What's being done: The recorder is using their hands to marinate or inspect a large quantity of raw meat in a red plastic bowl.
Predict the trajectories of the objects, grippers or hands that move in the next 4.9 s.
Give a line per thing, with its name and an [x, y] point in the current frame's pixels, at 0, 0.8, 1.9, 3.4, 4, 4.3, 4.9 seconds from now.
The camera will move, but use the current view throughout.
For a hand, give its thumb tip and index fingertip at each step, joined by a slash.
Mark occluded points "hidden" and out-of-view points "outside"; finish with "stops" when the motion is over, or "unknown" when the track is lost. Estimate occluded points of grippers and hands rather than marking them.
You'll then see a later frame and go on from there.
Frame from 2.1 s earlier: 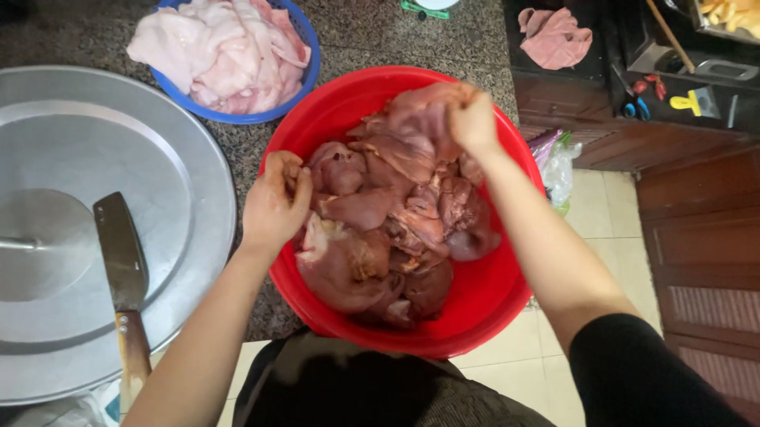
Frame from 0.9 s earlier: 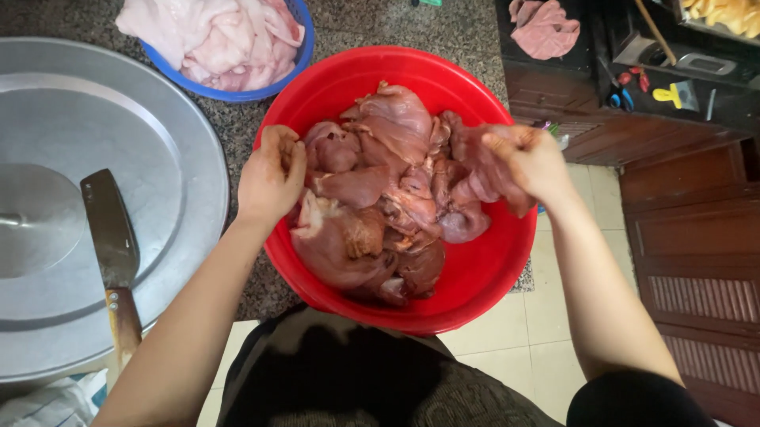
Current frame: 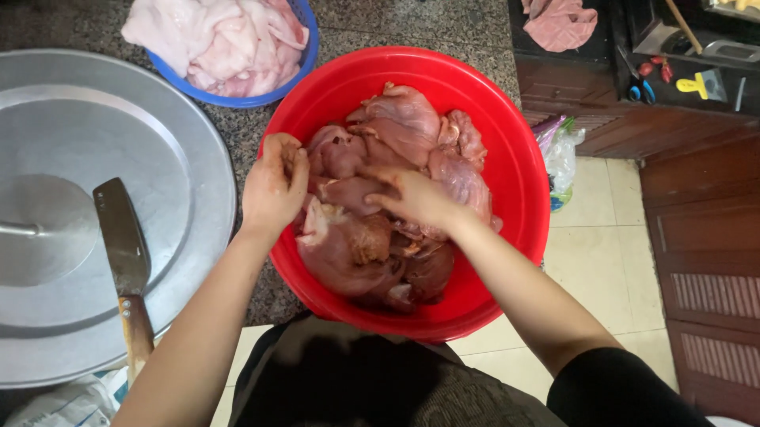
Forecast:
flat oval meat slice: [353, 193] [371, 192] [398, 122] [470, 178] [112, 121] [100, 134] [100, 134]
left hand: [301, 154]/[291, 145] [294, 149]/[289, 143] [277, 142]/[273, 129] [73, 302]/[79, 286] outside outside [216, 259]/[186, 231]
right hand: [368, 203]/[358, 167] [381, 198]/[378, 182] [430, 76]/[430, 74] [479, 120]/[478, 119] [107, 80]/[111, 45] [163, 130]/[168, 108] [462, 108]/[461, 107]

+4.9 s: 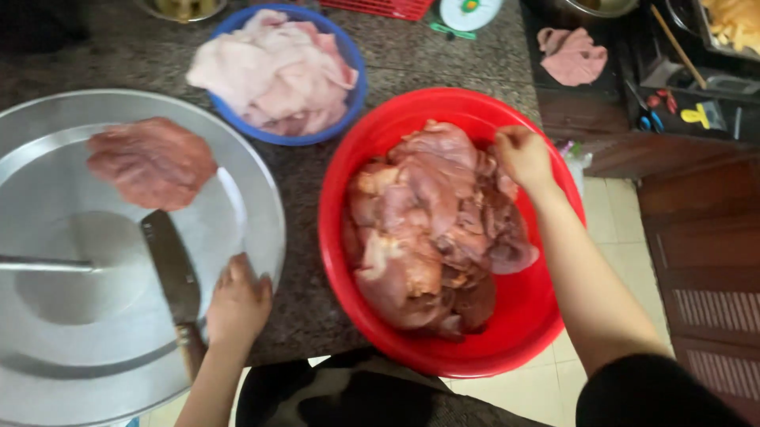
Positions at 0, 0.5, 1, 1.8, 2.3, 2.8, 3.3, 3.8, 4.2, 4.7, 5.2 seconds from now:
broad pink meat slice: [437, 145] [444, 151] [484, 158] [398, 205] [231, 191] [240, 196] stops
long sinewy meat slice: hidden hidden hidden hidden [502, 171] [502, 171] [503, 173] [517, 167] [598, 183] [586, 177] [719, 154]
round metal tray with skewer: [95, 267] [108, 264] [131, 271] [137, 281] stops
left hand: [269, 279]/[240, 252] [281, 314]/[248, 272] [280, 363]/[260, 308] [283, 310]/[271, 283] [216, 355]/[192, 331] [303, 268]/[294, 240] [385, 226]/[382, 199] [383, 228]/[378, 201] [444, 229]/[445, 196] [520, 181]/[522, 162] [608, 101]/[644, 92]
right hand: [499, 135]/[497, 134] [449, 165]/[455, 144] [487, 136]/[496, 123] [378, 154]/[391, 147] [303, 164]/[308, 135] [528, 166]/[524, 161] [507, 188]/[517, 177] [525, 159]/[522, 156] [604, 172]/[592, 168] [602, 171]/[593, 166] outside

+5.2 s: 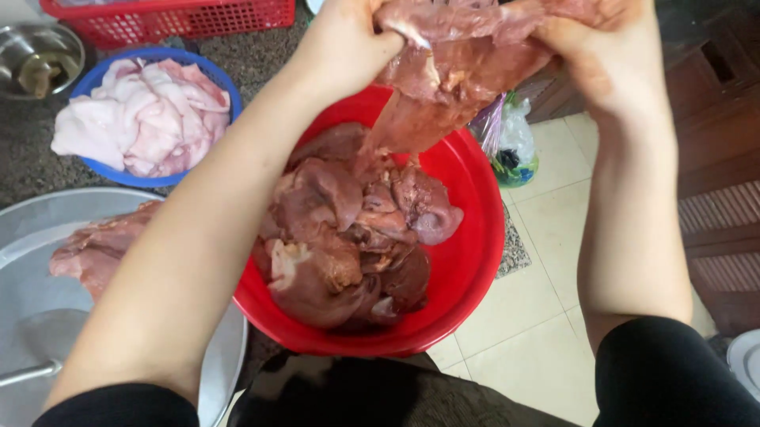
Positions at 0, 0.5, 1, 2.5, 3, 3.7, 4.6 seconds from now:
long sinewy meat slice: [451, 65] [409, 96] [345, 259] stops
large purplish meat slice: [332, 142] [332, 142] [332, 142] [357, 214] [366, 231] [397, 131] [110, 256]
left hand: [396, 42]/[421, 21] [355, 61]/[381, 50] [327, 234]/[330, 216] [270, 217]/[264, 196] [265, 217]/[256, 197] [212, 247]/[204, 227] [124, 361]/[102, 350]
right hand: [537, 17]/[530, 1] [504, 41]/[490, 60] [408, 195]/[401, 185] [377, 170]/[386, 192] [365, 238]/[356, 193] [396, 99]/[390, 81] [233, 137]/[226, 125]

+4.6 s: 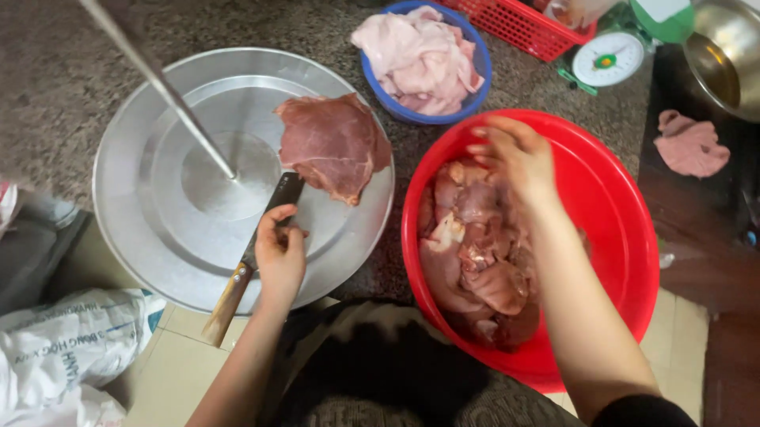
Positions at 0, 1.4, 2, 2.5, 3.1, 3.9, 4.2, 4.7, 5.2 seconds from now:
long sinewy meat slice: [496, 280] [595, 225] [559, 205] hidden hidden hidden hidden hidden hidden
fat-edged meat piece: hidden [510, 207] [494, 198] [554, 206] [668, 178] [609, 188] stops
folded pink meat slice: hidden hidden hidden hidden [519, 224] [521, 224] [548, 215] [521, 213] [536, 212]
left hand: [293, 229]/[288, 210] [443, 205]/[450, 187] [441, 205]/[448, 186] [442, 204]/[449, 184] [445, 203]/[447, 184] [445, 201]/[446, 183] [445, 201]/[447, 182] [446, 203]/[446, 186] [442, 203]/[445, 191]
right hand: [495, 132]/[489, 120] [649, 224]/[641, 217] [479, 209]/[499, 186] [555, 197]/[560, 185] [668, 174]/[698, 144] [520, 215]/[532, 207] [584, 207]/[581, 214] [505, 239]/[518, 207] [566, 206]/[566, 197]

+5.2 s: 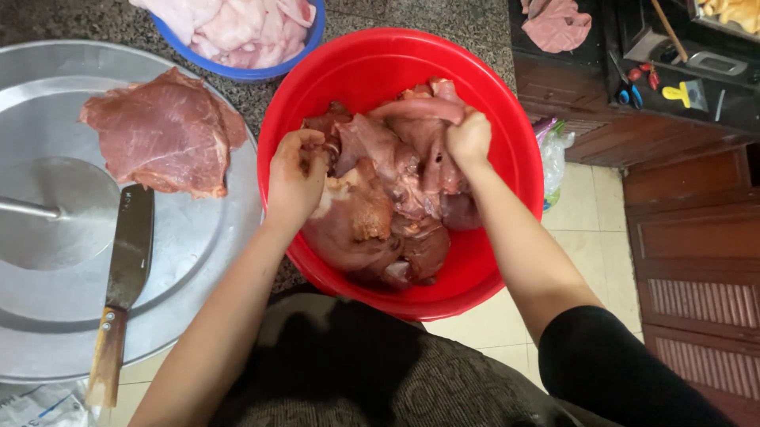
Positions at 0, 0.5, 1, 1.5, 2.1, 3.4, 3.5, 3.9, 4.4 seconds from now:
dark ragged meat slice: [468, 161] [468, 161] [468, 161] [449, 173] [507, 151] [426, 106] [426, 106] [426, 106] hidden
folded pink meat slice: [427, 133] [523, 118] [420, 95] [411, 104] [411, 104] hidden hidden hidden hidden
round purplish meat slice: [461, 211] [461, 211] [461, 211] [461, 211] [461, 211] [461, 185] [476, 179] [530, 102] [445, 110]
dark white-veined meat slice: hidden hidden hidden hidden hidden hidden hidden [467, 176] [447, 176]
right hand: [457, 117]/[455, 108] [575, 81]/[566, 76] [470, 68]/[448, 42] [448, 191]/[440, 159] [529, 126]/[518, 128] [484, 171]/[485, 167] [494, 161]/[497, 162] [545, 70]/[544, 50] [443, 195]/[454, 160]

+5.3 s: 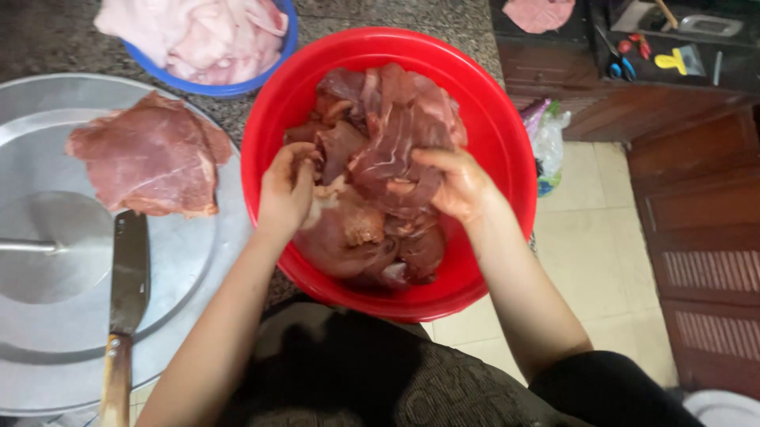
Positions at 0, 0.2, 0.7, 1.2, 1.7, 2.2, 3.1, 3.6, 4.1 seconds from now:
dark white-veined meat slice: [398, 160] [380, 160] [361, 172] [153, 78] [153, 149] [162, 156] stops
brownish thick meat piece: [422, 251] [422, 251] [422, 251] hidden hidden hidden [440, 241] [450, 239] [444, 229]
left hand: [311, 162]/[313, 151] [311, 158]/[322, 146] [335, 155]/[333, 159] [63, 68]/[64, 58] [54, 124]/[78, 118] [148, 213]/[133, 201] [327, 161]/[331, 140] stops
right hand: [420, 154]/[402, 125] [408, 159]/[382, 136] [386, 152]/[370, 140] [182, 53]/[154, 27] [135, 79]/[131, 79] [381, 137]/[374, 125] [424, 263]/[437, 202] [435, 259]/[445, 223] [420, 236]/[438, 212]

